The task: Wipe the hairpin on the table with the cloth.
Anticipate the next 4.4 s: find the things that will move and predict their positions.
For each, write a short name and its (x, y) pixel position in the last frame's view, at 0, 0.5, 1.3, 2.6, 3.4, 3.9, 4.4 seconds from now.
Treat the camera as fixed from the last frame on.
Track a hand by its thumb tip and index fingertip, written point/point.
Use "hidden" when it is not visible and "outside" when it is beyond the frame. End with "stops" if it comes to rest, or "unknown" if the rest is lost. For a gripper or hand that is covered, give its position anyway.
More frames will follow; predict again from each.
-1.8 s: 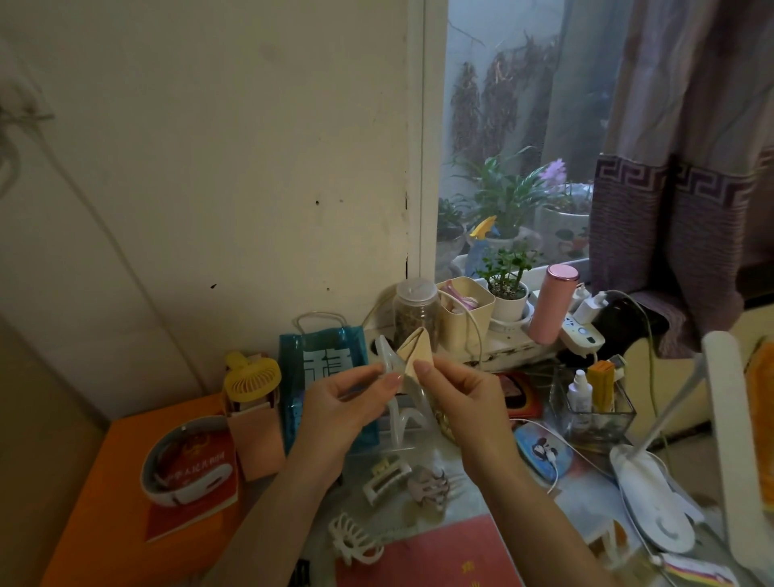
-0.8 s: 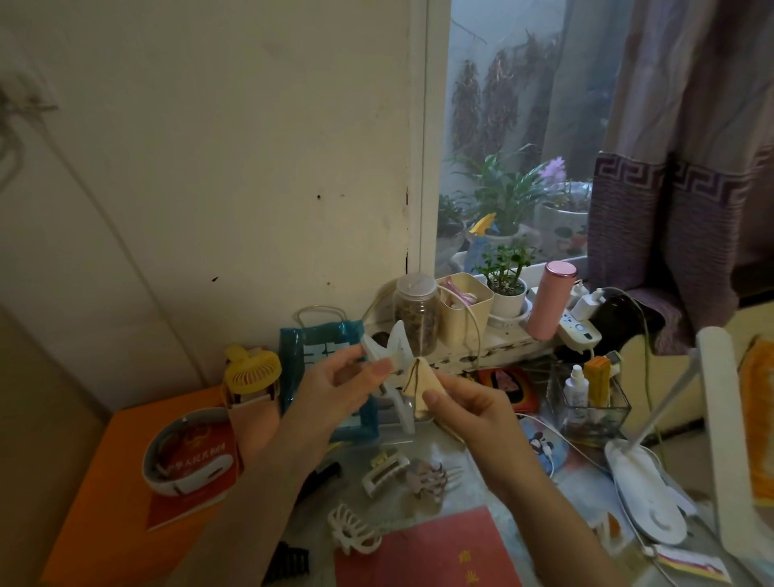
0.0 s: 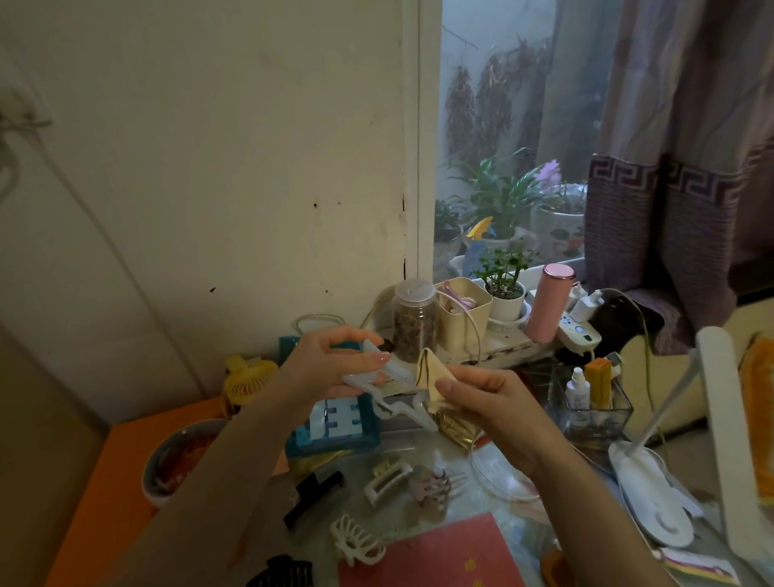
folded beige cloth: (433, 376) (440, 376) (434, 390) (432, 381) (418, 405) (410, 405) (423, 407)
pale blue star-shaped hair claw: (392, 387) (388, 375) (394, 417) (387, 399) (386, 402) (386, 410) (394, 423)
left hand: (384, 360)/(383, 345) (358, 351)/(352, 346) (390, 387)/(402, 385) (380, 380)/(379, 369) (384, 384)/(377, 372) (383, 392)/(379, 386) (386, 381)/(390, 384)
right hand: (444, 385)/(425, 371) (451, 383)/(433, 368) (435, 395)/(424, 377) (441, 379)/(425, 373) (422, 403)/(415, 392) (414, 398)/(408, 387) (428, 401)/(421, 390)

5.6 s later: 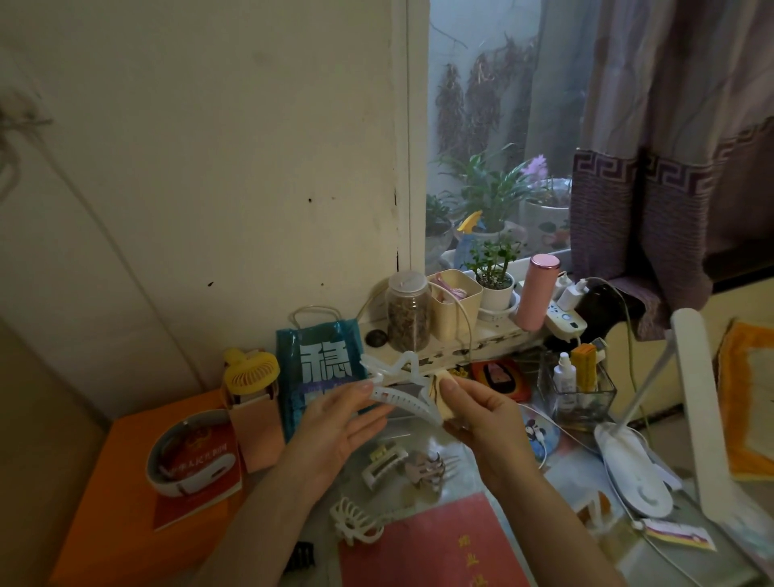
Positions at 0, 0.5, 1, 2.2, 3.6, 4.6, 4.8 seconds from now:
folded beige cloth: (440, 393) (457, 390) (453, 406) (616, 468) (604, 483) (494, 517) (485, 519)
pale blue star-shaped hair claw: (400, 389) (416, 394) (413, 409) (523, 496) (545, 508) (571, 507) (571, 507)
left hand: (376, 384)/(383, 381) (391, 399)/(386, 380) (376, 378)/(384, 386) (518, 467)/(522, 463) (527, 476)/(524, 472) (418, 470)/(410, 476) (417, 471)/(415, 475)
right hand: (441, 384)/(431, 381) (456, 385)/(445, 379) (451, 398)/(440, 393) (610, 455)/(603, 455) (594, 474)/(589, 476) (489, 508)/(486, 510) (475, 508)/(476, 515)

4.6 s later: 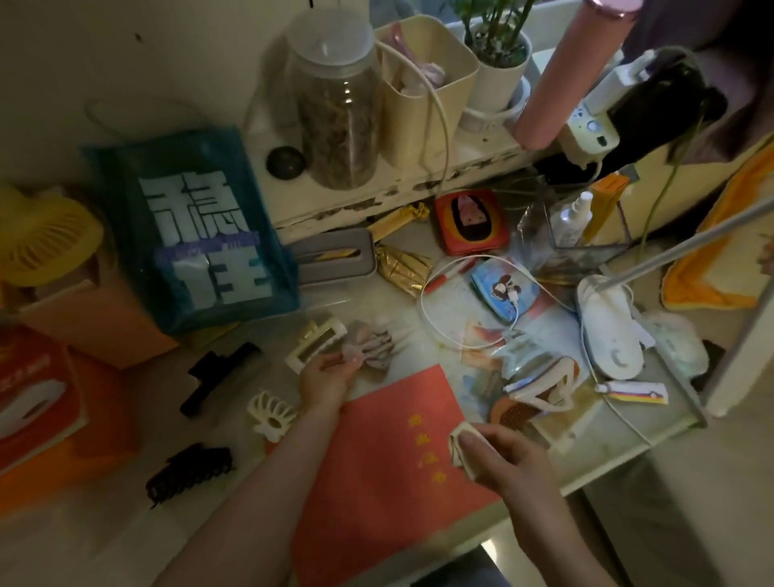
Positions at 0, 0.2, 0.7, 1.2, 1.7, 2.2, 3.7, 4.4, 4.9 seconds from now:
folded beige cloth: (464, 448) (453, 454) (452, 428) (452, 365) (443, 314) (460, 316) (435, 415) (426, 436) (423, 389)
dusty pink pronged hair clip: (370, 346) (371, 344) (377, 346) (351, 343) (281, 350) (270, 353) (277, 426) (263, 391) (258, 391)
left hand: (361, 354)/(350, 359) (360, 356)/(357, 359) (358, 358)/(350, 357) (308, 363)/(312, 357) (208, 382)/(209, 367) (163, 373)/(140, 366) (104, 489)/(165, 374) (122, 391)/(147, 359) (123, 400)/(165, 359)
right hand: (459, 436)/(454, 437) (439, 442)/(440, 445) (446, 415)/(439, 415) (461, 346)/(443, 341) (444, 287)/(422, 296) (490, 288)/(458, 275) (428, 389)/(429, 353) (412, 456)/(386, 350) (399, 372)/(396, 337)

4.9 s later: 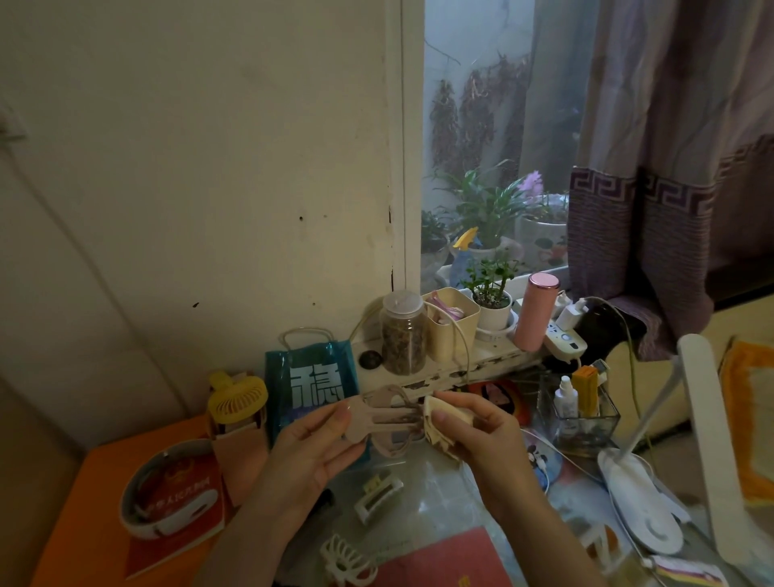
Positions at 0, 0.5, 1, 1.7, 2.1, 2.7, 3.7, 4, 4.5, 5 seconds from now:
folded beige cloth: (443, 421) (448, 418) (455, 414) (446, 417) (449, 414) (427, 429) (424, 422) (422, 427) (422, 432) (437, 419)
dusty pink pronged hair clip: (386, 419) (388, 418) (393, 420) (390, 468) (392, 473) (384, 441) (403, 450) (407, 457) (408, 466) (398, 446)
left hand: (352, 411)/(362, 401) (352, 411)/(361, 402) (359, 415)/(367, 405) (387, 417)/(404, 414) (382, 427)/(397, 425) (365, 412)/(374, 403) (375, 402)/(383, 393) (381, 395)/(390, 393) (380, 402)/(390, 402) (358, 396)/(368, 396)
right hand: (434, 416)/(432, 398) (442, 411)/(437, 392) (453, 409)/(445, 390) (442, 413)/(430, 396) (450, 405)/(437, 390) (432, 417)/(425, 406) (423, 424)/(423, 400) (420, 430)/(418, 404) (422, 435)/(417, 409) (446, 420)/(435, 394)

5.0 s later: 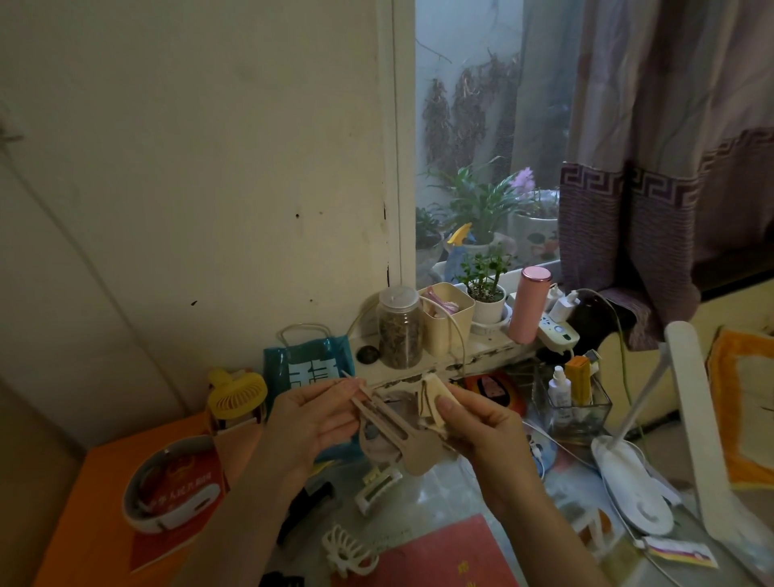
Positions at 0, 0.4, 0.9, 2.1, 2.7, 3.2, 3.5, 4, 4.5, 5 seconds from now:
dusty pink pronged hair clip: (397, 431) (383, 403) (394, 403) (402, 408) (393, 399) (395, 407) (395, 409) (394, 405) (399, 418) (400, 428)
left hand: (357, 384)/(367, 384) (338, 369)/(346, 367) (360, 382)/(365, 377) (369, 395)/(373, 396) (355, 391)/(360, 395) (364, 402)/(368, 405) (363, 404)/(367, 407) (361, 405)/(365, 409) (378, 394)/(385, 389) (389, 398)/(404, 395)
right hand: (442, 404)/(431, 381) (440, 410)/(432, 391) (432, 414)/(436, 391) (441, 402)/(438, 391) (445, 392)/(440, 382) (434, 402)/(428, 396) (438, 402)/(426, 401) (435, 404)/(424, 402) (440, 399)/(434, 396) (435, 401)/(429, 396)

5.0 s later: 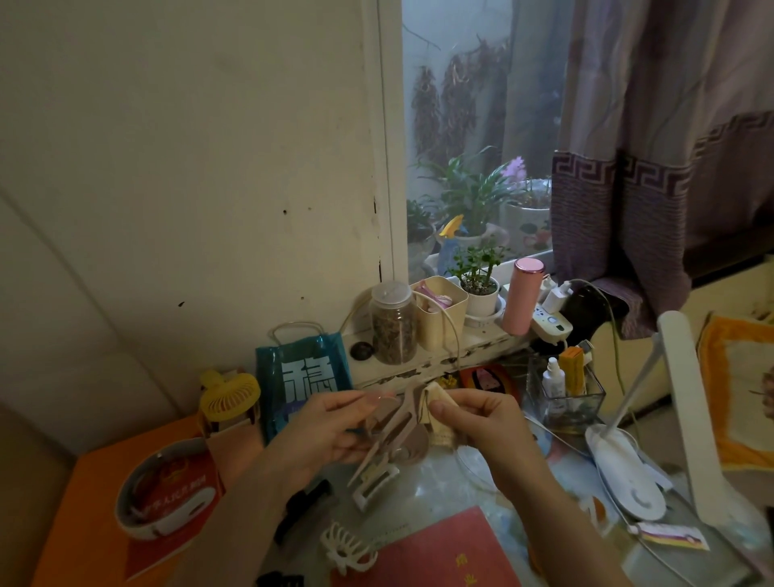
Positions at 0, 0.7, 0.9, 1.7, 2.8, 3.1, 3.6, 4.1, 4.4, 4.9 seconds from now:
folded beige cloth: (437, 413) (433, 419) (437, 420) (423, 440) (471, 505) (549, 498) (602, 451) (584, 452) (578, 454) (572, 454)
dusty pink pronged hair clip: (394, 431) (387, 411) (381, 412) (394, 438) (446, 516) (503, 492) (560, 430) (530, 431) stops
left hand: (383, 401)/(398, 396) (361, 392)/(377, 385) (360, 397)/(370, 387) (376, 425)/(382, 415) (439, 461)/(442, 460) (477, 470)/(477, 467) (509, 452)/(506, 453) (504, 461)/(491, 464) (508, 473)/(493, 473) (498, 475)/(481, 477)
right hand: (430, 402)/(424, 397) (434, 407)/(431, 418) (438, 405)/(433, 417) (424, 428)/(422, 424) (472, 490)/(470, 493) (549, 485)/(546, 486) (599, 441)/(598, 442) (579, 439)/(576, 441) (574, 441)/(570, 442) (567, 444)/(565, 445)

